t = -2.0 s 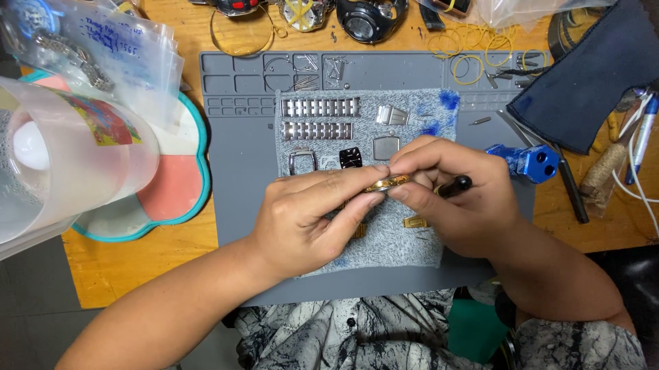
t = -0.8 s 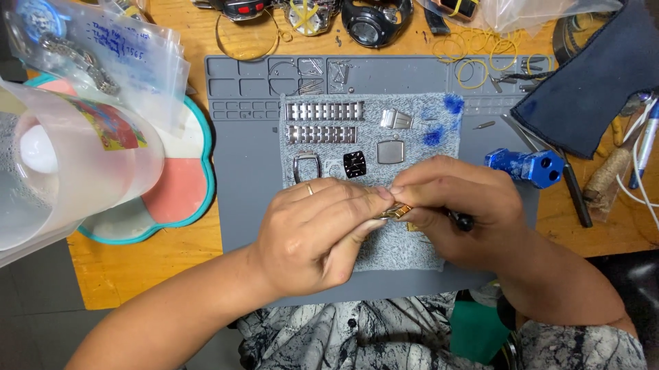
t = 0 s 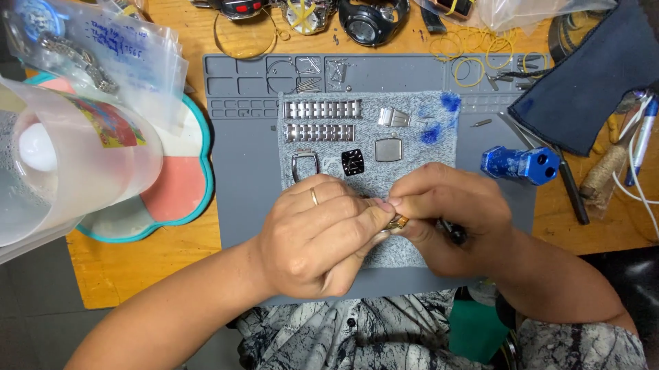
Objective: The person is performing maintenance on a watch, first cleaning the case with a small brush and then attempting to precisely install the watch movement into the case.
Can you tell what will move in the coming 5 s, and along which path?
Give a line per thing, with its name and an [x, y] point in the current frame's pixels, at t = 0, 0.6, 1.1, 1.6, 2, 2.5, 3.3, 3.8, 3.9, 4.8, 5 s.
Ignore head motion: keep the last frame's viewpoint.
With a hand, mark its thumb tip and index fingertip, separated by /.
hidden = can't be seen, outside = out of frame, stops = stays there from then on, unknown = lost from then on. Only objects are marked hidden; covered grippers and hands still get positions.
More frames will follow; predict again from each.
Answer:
gold watch case: [394, 223] [390, 203] [387, 192] [380, 194] [389, 210] [391, 215] [387, 200] [393, 211] [388, 209] [391, 213] [386, 197]
black-handled brush with pink bristles: [451, 229] [447, 219] [425, 217] [437, 221] [448, 235] [451, 241] [438, 232] [439, 239] [436, 237] [437, 244] [443, 222]
left hand: [370, 222]/[391, 209] [382, 213]/[392, 197] [374, 196]/[389, 185] [374, 200]/[377, 185] [379, 210]/[387, 198] [381, 214]/[389, 202] [375, 207]/[383, 191] [375, 216]/[385, 202] [374, 213]/[381, 201] [372, 222]/[380, 203] [381, 210]/[385, 191]
right hand: [402, 225]/[400, 214] [400, 212]/[404, 207] [392, 193]/[401, 188] [384, 204]/[390, 185] [395, 210]/[394, 196] [414, 225]/[397, 197] [397, 210]/[397, 190] [402, 212]/[400, 197] [403, 212]/[396, 195] [400, 221]/[393, 201] [396, 207]/[399, 204]

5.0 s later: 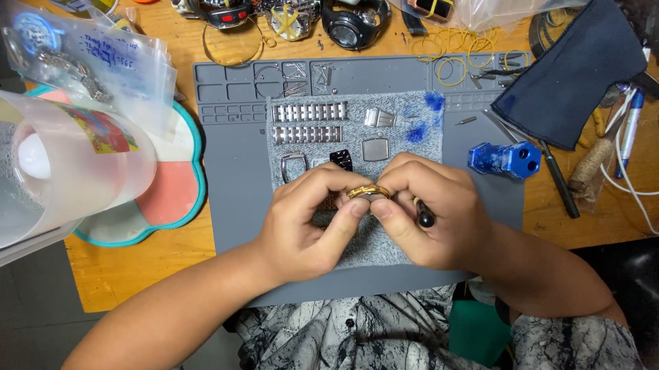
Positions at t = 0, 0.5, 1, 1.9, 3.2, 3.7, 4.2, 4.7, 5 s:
gold watch case: [368, 192] [359, 177] [335, 155] [370, 212] [429, 197] [446, 201] [470, 204] [464, 198] [463, 197]
black-handled brush with pink bristles: [423, 214] [431, 191] [480, 167] [550, 133] stops
left hand: [362, 204]/[366, 186] [356, 186]/[364, 171] [334, 165]/[331, 170] [376, 238]/[388, 224] [414, 209]/[427, 193] [439, 231]/[437, 214] [462, 239]/[486, 205] stops
right hand: [377, 201]/[381, 198] [382, 185]/[381, 179] unknown

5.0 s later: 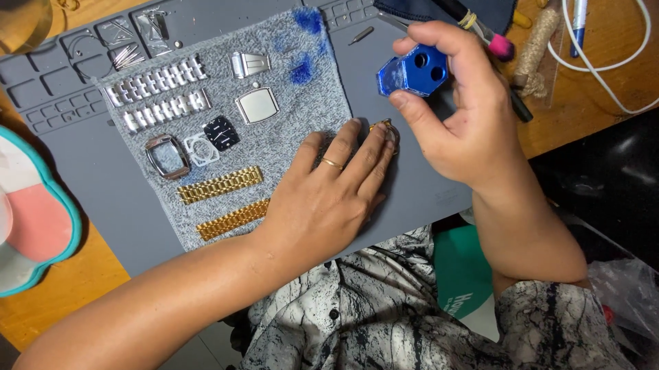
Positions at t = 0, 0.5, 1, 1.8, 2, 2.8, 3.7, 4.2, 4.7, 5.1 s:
blue hexagonal metal block: [413, 73] [461, 130] [410, 150] [394, 143] [393, 142] [392, 145] [414, 152] [400, 149] [392, 139] [387, 152]
left hand: [374, 183]/[391, 137] [347, 179]/[361, 128] [184, 155]/[211, 132] [186, 157]/[223, 138] [186, 157]/[216, 135] [188, 151]/[213, 130] [189, 148]/[211, 126] [189, 150]/[213, 128] [187, 150]/[209, 126] [185, 152]/[206, 129]
right hand: [399, 91]/[417, 32] [503, 98]/[470, 100] [400, 131]/[401, 148] [374, 119]/[375, 141] [373, 129]/[376, 144] [391, 120]/[391, 149] [410, 132]/[404, 139] [393, 127]/[389, 141] [394, 114]/[389, 131] [381, 135]/[378, 142]

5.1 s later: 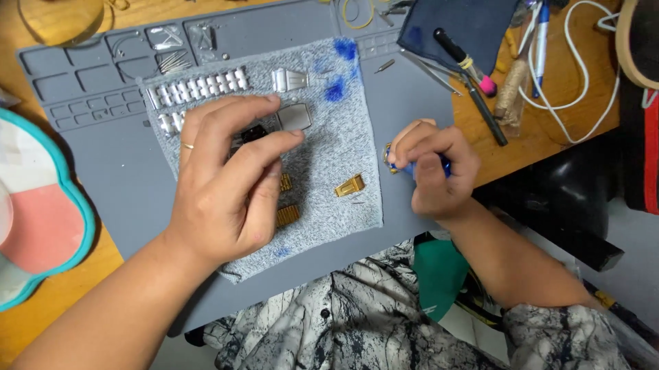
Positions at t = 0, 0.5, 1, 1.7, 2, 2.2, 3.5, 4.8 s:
gold watch case: [395, 157] [395, 157] [395, 157] [277, 135] [280, 130] [284, 130] [290, 146] [272, 125]
blue hexagonal metal block: [422, 164] [455, 101] [438, 94] stops
left hand: [271, 154]/[297, 135] [279, 154]/[303, 139] [279, 158]/[304, 142] [268, 158]/[270, 121] [253, 138]/[263, 116] [260, 137]/[266, 115] [265, 147]/[276, 127] [262, 137]/[269, 104]
right hand: [430, 149]/[419, 156] [466, 104]/[474, 80] [411, 159]/[418, 133] [280, 152]/[290, 115] [289, 144]/[292, 105] [299, 135]/[292, 115] [310, 143]/[301, 130] [291, 138]/[282, 133]

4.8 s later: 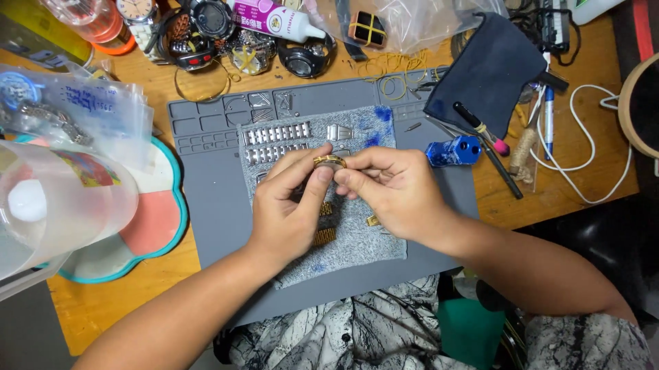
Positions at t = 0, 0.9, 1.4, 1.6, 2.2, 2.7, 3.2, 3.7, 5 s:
gold watch case: [329, 162] [302, 151] [300, 152] [304, 152] [307, 152] [310, 152] [311, 151] [315, 154] [279, 116]
yellow rubber band: hidden hidden hidden hidden [379, 96] [344, 126] [345, 124] [345, 138] [308, 134]
left hand: [323, 169]/[331, 148] [293, 151]/[307, 152] [296, 153]/[303, 160] [300, 155]/[307, 162] [303, 155]/[311, 164] [310, 155]/[320, 151] [311, 154]/[320, 148] [313, 159]/[316, 149] [270, 124]/[276, 110]
right hand: [341, 172]/[335, 168] [394, 82]/[398, 75] [397, 76]/[402, 73] [398, 76]/[401, 72] [392, 92]/[390, 82] [356, 124]/[360, 95] [378, 129]/[362, 125] [354, 157]/[343, 104] [338, 164]/[332, 139]

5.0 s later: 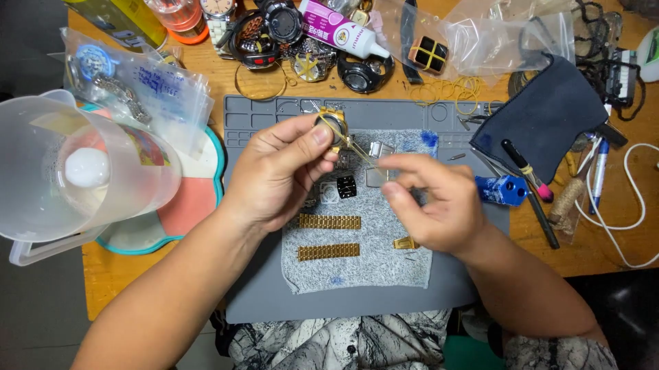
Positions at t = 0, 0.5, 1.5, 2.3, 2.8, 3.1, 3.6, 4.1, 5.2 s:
gold watch case: [332, 128] [367, 142] [359, 115] [379, 145] [375, 144] [357, 113] [357, 105] [363, 117] [383, 165]
yellow rubber band: [360, 153] [375, 166] [403, 114] [430, 150] [390, 159] [367, 156] [368, 145] [369, 155] [398, 179]
left hand: [326, 138]/[333, 124] [352, 147]/[366, 128] [353, 122]/[369, 110] [387, 153]/[383, 155] [375, 145]/[385, 139] [355, 113]/[364, 108] [344, 105]/[360, 96] [353, 115]/[367, 110] [373, 167]/[388, 157]
right hand: [385, 187]/[384, 162] [400, 183]/[407, 208] [504, 137]/[407, 89] [486, 155]/[412, 118] [403, 189]/[384, 194] [381, 198]/[375, 215] [380, 198]/[405, 218] [372, 200]/[396, 217] [450, 121]/[455, 156]

